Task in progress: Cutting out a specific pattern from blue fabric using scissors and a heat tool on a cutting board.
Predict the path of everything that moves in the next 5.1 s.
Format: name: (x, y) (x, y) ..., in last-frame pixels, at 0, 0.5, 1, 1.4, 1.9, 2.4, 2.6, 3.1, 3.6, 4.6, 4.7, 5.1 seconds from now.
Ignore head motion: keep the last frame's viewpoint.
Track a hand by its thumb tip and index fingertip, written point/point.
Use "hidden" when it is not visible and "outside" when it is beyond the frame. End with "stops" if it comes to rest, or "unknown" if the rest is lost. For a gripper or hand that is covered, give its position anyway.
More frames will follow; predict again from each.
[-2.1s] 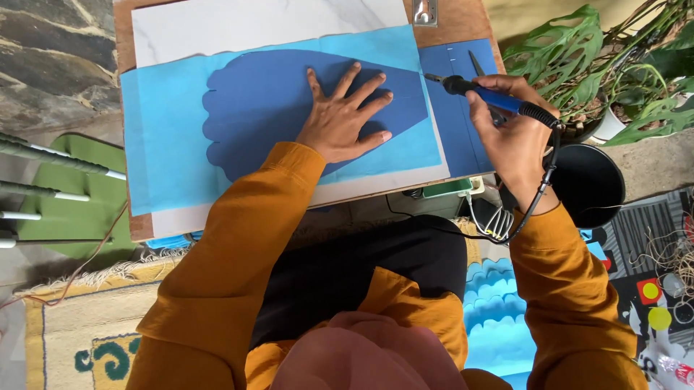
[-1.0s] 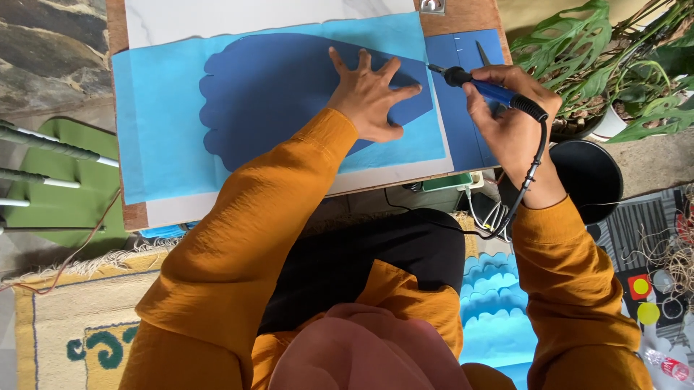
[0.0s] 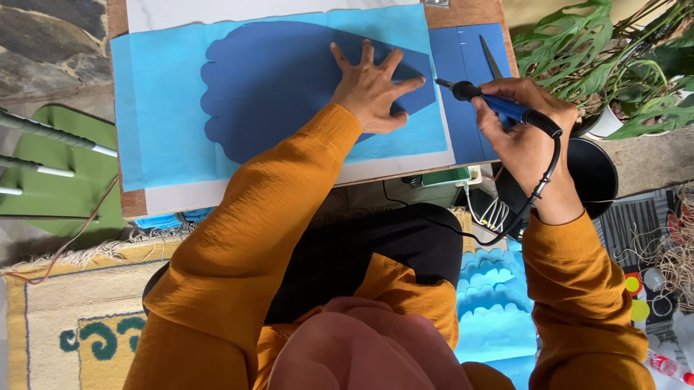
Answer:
blue and black soldering iron: (493, 102) (497, 114) (499, 123) (500, 121) (499, 113) (486, 83) (482, 72) (487, 85) (522, 57) (490, 33) (487, 31) (472, 25)
left hand: (407, 116)/(420, 81) (406, 114)/(421, 80) (407, 115)/(421, 80) (406, 115)/(421, 80) (407, 115)/(422, 81) (405, 115)/(421, 80) (406, 115)/(421, 79) (407, 115)/(422, 80) (406, 116)/(417, 74) (406, 116)/(410, 71) (406, 117)/(402, 67) (406, 115)/(392, 63)
right hand: (478, 98)/(486, 87) (481, 109)/(489, 98) (485, 118)/(492, 109) (484, 116)/(493, 105) (483, 106)/(492, 97) (469, 78)/(479, 70) (466, 68)/(475, 59) (470, 79)/(481, 73) (502, 50)/(517, 42) (470, 33)/(483, 34) (465, 31)/(478, 36) (451, 24)/(464, 24)

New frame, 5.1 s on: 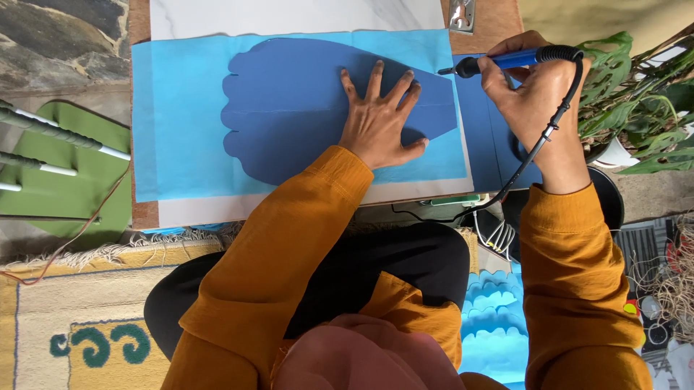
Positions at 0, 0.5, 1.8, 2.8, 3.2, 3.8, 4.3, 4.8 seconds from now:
blue and black soldering iron: (503, 62) (490, 55) (474, 46) (442, 30) (426, 23) (406, 11) (405, 10) (397, 9)
left hand: (426, 141)/(415, 88) (427, 142)/(416, 88) (414, 121)/(403, 84) (418, 123)/(391, 77) (394, 111)/(388, 78) (393, 108)/(372, 68) (393, 107)/(357, 68) (392, 108)/(356, 66)
right hand: (482, 59)/(495, 60) (468, 52)/(482, 55) (453, 44)/(465, 49) (420, 28)/(431, 22) (405, 22)/(415, 26) (384, 13)/(396, 10) (382, 11)/(395, 7) (374, 9)/(386, 9)

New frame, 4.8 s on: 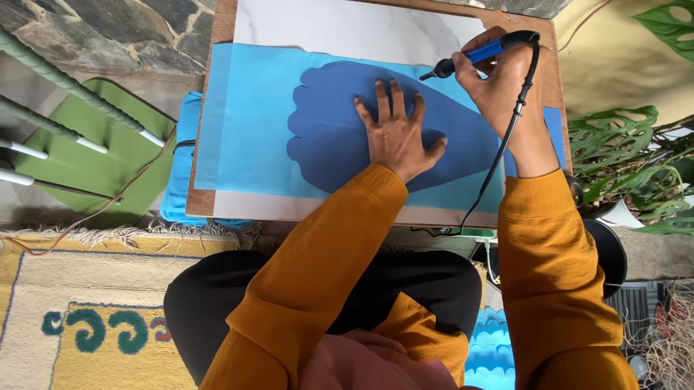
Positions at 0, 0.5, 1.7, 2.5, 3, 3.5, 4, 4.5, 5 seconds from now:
blue and black soldering iron: (476, 55) (455, 43) (420, 28) (400, 19) (410, 20) (410, 21) (382, 16) (368, 16) (358, 20)
left hand: (443, 139)/(416, 97) (424, 130)/(411, 94) (427, 128)/(399, 89) (427, 129)/(398, 89) (410, 126)/(396, 91) (413, 125)/(382, 89) stops
right hand: (455, 52)/(465, 54) (435, 41)/(446, 44) (401, 27)/(412, 28) (380, 20)/(391, 26) (392, 21)/(401, 23) (391, 22)/(401, 26) (364, 16)/(375, 21) (348, 18)/(358, 19) (340, 21)/(350, 31)

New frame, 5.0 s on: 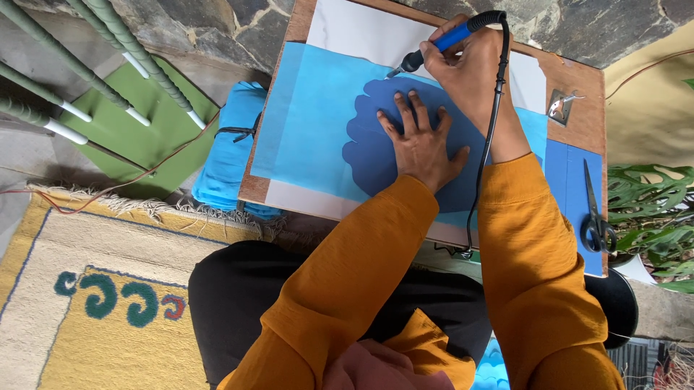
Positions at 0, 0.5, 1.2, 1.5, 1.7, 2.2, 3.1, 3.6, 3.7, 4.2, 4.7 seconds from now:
blue and black soldering iron: (442, 43) (433, 41) (419, 46) (420, 44) (416, 48) (424, 53) (423, 54) (410, 55) (408, 57) (406, 60) (411, 72)
left hand: (467, 148)/(440, 111) (466, 149)/(440, 109) (465, 150)/(442, 106) (466, 150)/(443, 104) (467, 150)/(444, 98) (466, 149)/(444, 100) (452, 145)/(429, 107) (455, 145)/(427, 99) stops
right hand: (425, 41)/(432, 52) (414, 39)/(423, 46) (400, 45)/(407, 52) (400, 44)/(407, 47) (397, 47)/(405, 51) (405, 55)/(410, 57) (404, 56)/(410, 61) (391, 57)/(397, 63) (389, 58)/(395, 63) (388, 64)/(392, 68) (392, 75)/(399, 78)

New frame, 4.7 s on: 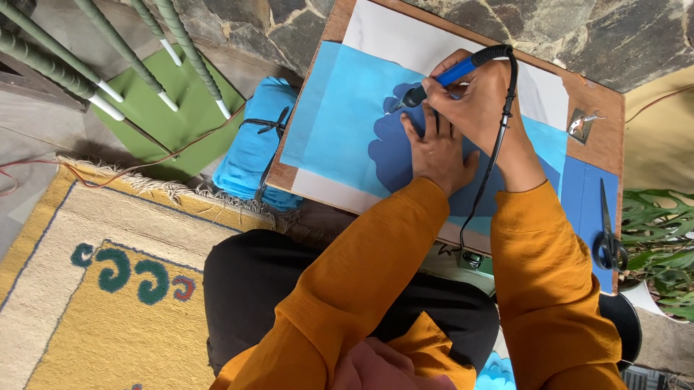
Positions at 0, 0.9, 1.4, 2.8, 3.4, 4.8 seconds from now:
blue and black soldering iron: (447, 77) (439, 64) (441, 79) (426, 91) (427, 92) (433, 106)
left hand: (476, 153)/(455, 107) (477, 151)/(454, 104) (476, 150)/(455, 106) (466, 155)/(446, 114) (458, 162)/(447, 122) (455, 166)/(444, 129)
right hand: (429, 79)/(435, 81) (424, 65)/(427, 70) (425, 82)/(430, 84) (408, 93)/(416, 99) (406, 94)/(417, 98) (413, 110)/(424, 113)

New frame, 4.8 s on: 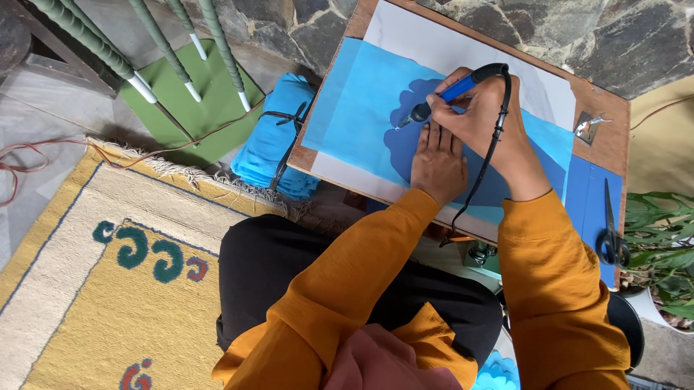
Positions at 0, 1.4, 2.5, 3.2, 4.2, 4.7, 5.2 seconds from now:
blue and black soldering iron: (449, 93) (436, 96) (434, 105) (435, 110) (437, 115) (624, 102) (693, 263)
left hand: (464, 159)/(455, 124) (466, 160)/(456, 125) (466, 159)/(461, 125) (466, 156)/(460, 133) (466, 158)/(458, 137) (464, 160)/(455, 124) (447, 168)/(449, 135)
right hand: (430, 96)/(440, 100) (417, 99)/(425, 103) (415, 109)/(423, 112) (415, 111)/(428, 118) (419, 116)/(430, 124) (599, 96)/(613, 92) outside

